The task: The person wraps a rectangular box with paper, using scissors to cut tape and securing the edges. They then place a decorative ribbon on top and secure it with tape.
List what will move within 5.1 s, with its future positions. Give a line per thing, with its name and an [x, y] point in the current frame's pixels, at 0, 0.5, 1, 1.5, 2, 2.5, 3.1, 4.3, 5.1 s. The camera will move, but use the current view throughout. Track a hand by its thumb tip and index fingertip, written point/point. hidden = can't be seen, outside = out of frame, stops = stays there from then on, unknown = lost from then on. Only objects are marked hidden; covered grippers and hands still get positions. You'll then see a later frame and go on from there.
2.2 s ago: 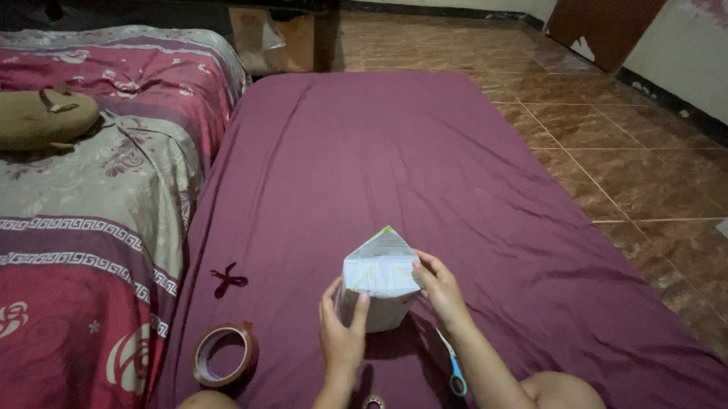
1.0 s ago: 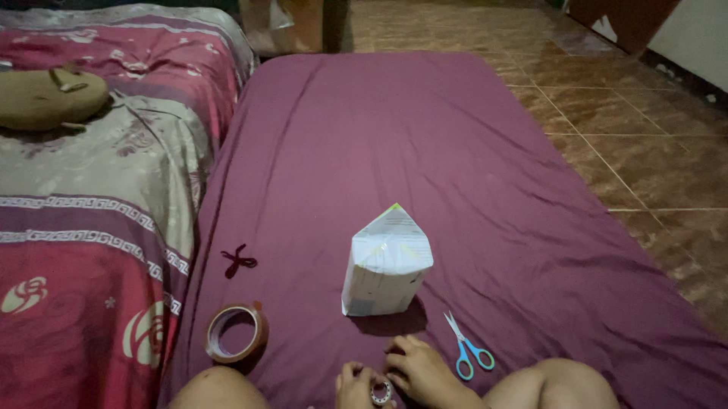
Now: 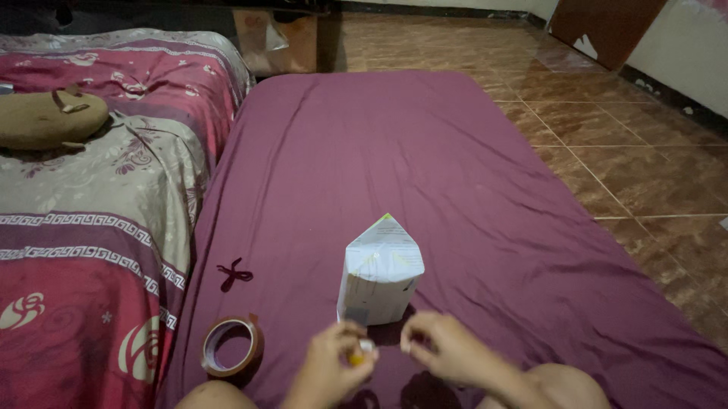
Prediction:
small clear tape roll: [361, 353] [337, 254] [351, 258] [347, 260] [351, 262] [344, 254] [337, 254] [335, 267] [332, 270]
blue-handled scissors: [462, 352] [462, 352] [462, 352] [462, 352] [462, 352] [462, 352] [457, 358] [371, 305] [360, 298]
left hand: [375, 356]/[363, 349] [359, 253]/[336, 261] [363, 259]/[342, 253] [356, 265]/[337, 258] [363, 266]/[343, 257] [360, 259]/[341, 271] [354, 256]/[344, 265] [339, 255]/[345, 264] [342, 260]/[351, 265]
right hand: [406, 349]/[409, 344] [411, 255]/[414, 263] [408, 262]/[418, 268] [401, 268]/[428, 269] [377, 292]/[372, 266] [390, 289]/[390, 265] [464, 380]/[470, 361] [371, 300]/[363, 326] [359, 300]/[352, 315]

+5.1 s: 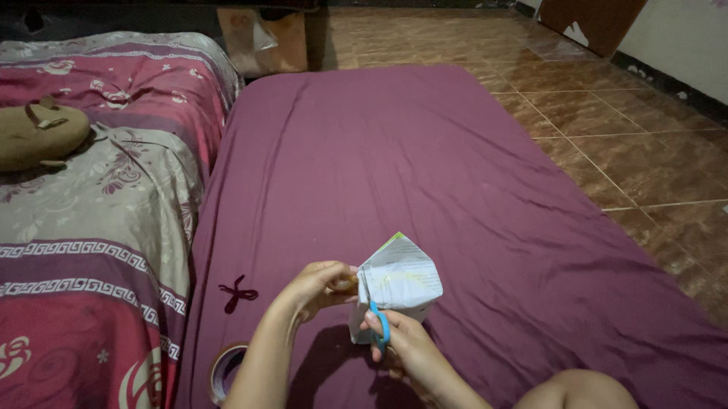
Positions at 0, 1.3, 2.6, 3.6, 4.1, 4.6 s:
small clear tape roll: [341, 283] [335, 283] [343, 299] [345, 301] [344, 300] [362, 355]
blue-handled scissors: [377, 315] [376, 316] [498, 380] stops
left hand: [349, 270]/[359, 274] [344, 268]/[347, 272] [373, 317]/[357, 273] [366, 318]/[358, 279] [369, 315]/[355, 277] [364, 336]/[366, 315]
right hand: [372, 313]/[364, 329] [373, 318]/[363, 334] [468, 315]/[475, 313] [356, 317]/[372, 279] [353, 315]/[363, 275] [437, 338]/[434, 325]

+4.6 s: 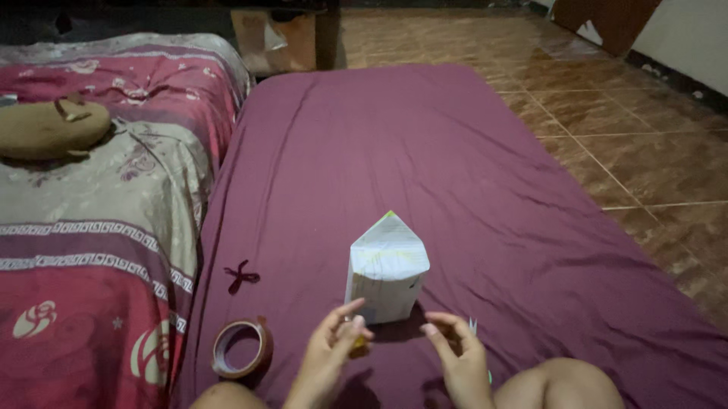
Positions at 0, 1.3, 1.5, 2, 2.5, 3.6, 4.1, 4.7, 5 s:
small clear tape roll: [357, 340] [418, 336] [419, 336] [428, 330] [418, 347] [426, 374] [426, 368] [421, 341] [419, 344]
blue-handled scissors: [474, 335] [474, 335] [474, 335] [474, 335] [474, 335] [474, 335] [474, 335] [467, 353] [469, 354]
left hand: [359, 321]/[362, 302] [433, 346]/[420, 291] [437, 343]/[420, 313] [434, 339]/[425, 351] [429, 354]/[411, 365] [437, 380]/[441, 321] [440, 372]/[438, 320] [432, 339]/[421, 282] [434, 337]/[421, 285]
right hand: [430, 326]/[428, 315] [442, 324]/[437, 331] [441, 327]/[438, 330] [447, 312]/[446, 310] [453, 301]/[452, 302] [444, 307]/[446, 308] [440, 307]/[440, 304] [459, 368]/[472, 340] [471, 364]/[481, 348]

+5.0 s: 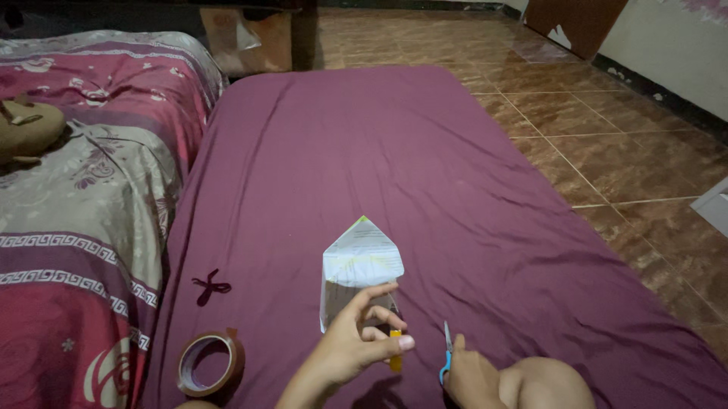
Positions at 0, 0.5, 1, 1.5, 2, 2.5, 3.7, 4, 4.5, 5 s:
small clear tape roll: [395, 350] [393, 361] [395, 385] [398, 388] [395, 390] [401, 388] [398, 395] [384, 383] [393, 390] [393, 394]
blue-handled scissors: [447, 356] [469, 352] [461, 352] [452, 352] [459, 359] [446, 324] [446, 311] [459, 368] [449, 383] [450, 389]
left hand: [409, 343]/[397, 289] [406, 358]/[404, 295] [408, 382]/[414, 314] [413, 384]/[417, 322] [406, 384]/[415, 309] [417, 402]/[407, 302] [414, 407]/[368, 290] [399, 394]/[342, 279] [409, 402]/[359, 283] [406, 406]/[357, 285]
right hand: [451, 365]/[460, 348] [471, 363]/[470, 351] [479, 386]/[453, 367] [473, 384]/[448, 375] [480, 391]/[450, 378] [419, 351]/[426, 329] [421, 329]/[431, 308] [456, 402]/[443, 383] outside outside

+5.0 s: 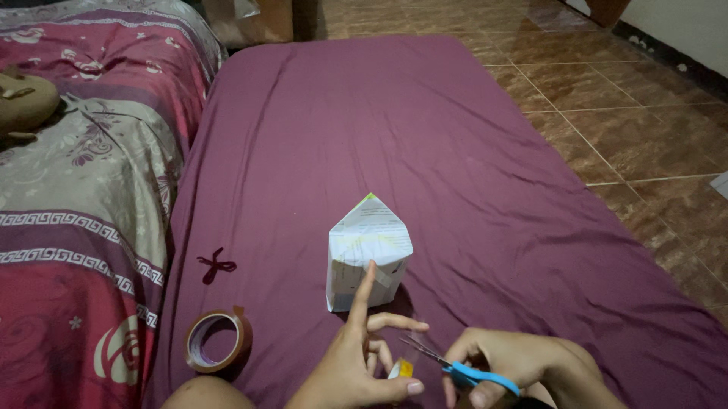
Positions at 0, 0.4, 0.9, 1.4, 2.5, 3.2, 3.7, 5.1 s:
paper-wrapped box: [367, 254] [367, 254] [367, 254] [367, 254] [405, 252] [387, 291] [391, 294] [386, 297]
small clear tape roll: [402, 373] [392, 381] [377, 393] [362, 404] stops
blue-handled scissors: [460, 369] [460, 390] [458, 330] [443, 342] stops
left hand: [415, 384]/[364, 265] [408, 392]/[360, 272] [371, 391]/[380, 327] [353, 303]/[279, 262] [423, 276]/[338, 233] [393, 303]/[325, 236] [394, 290]/[346, 230] [368, 285]/[350, 259]
right hand: [477, 408]/[458, 404] outside [453, 350]/[471, 335] [414, 280]/[432, 219] [441, 249]/[464, 211] [419, 304]/[417, 283] [413, 287]/[415, 294] [402, 280]/[410, 284]

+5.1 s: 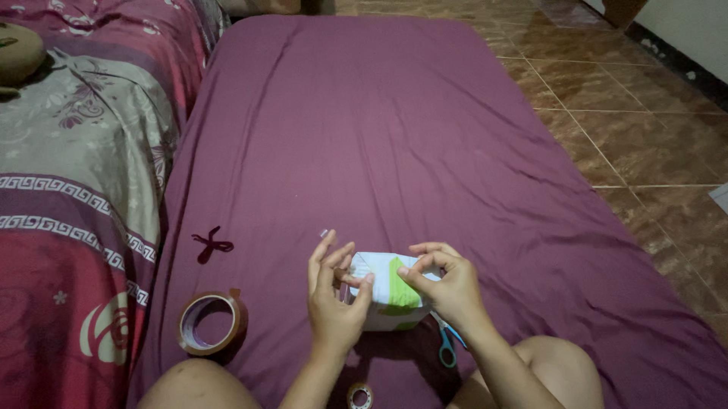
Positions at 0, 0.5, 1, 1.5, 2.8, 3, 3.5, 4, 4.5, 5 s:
left hand: [369, 275]/[352, 246] [359, 277]/[354, 257] [387, 277]/[351, 230] [379, 272]/[348, 232] [381, 270]/[359, 238] [377, 263]/[356, 232] [372, 269]/[353, 241] [369, 265]/[351, 240] [373, 267]/[357, 241] [367, 265]/[354, 239]
right hand: [403, 272]/[411, 276] [399, 272]/[417, 274] [403, 267]/[420, 262] [399, 279]/[450, 246] [426, 289]/[432, 290] [420, 298]/[423, 279] [418, 292]/[426, 288] [395, 288]/[436, 253] [425, 284]/[440, 257] [401, 261]/[411, 242]

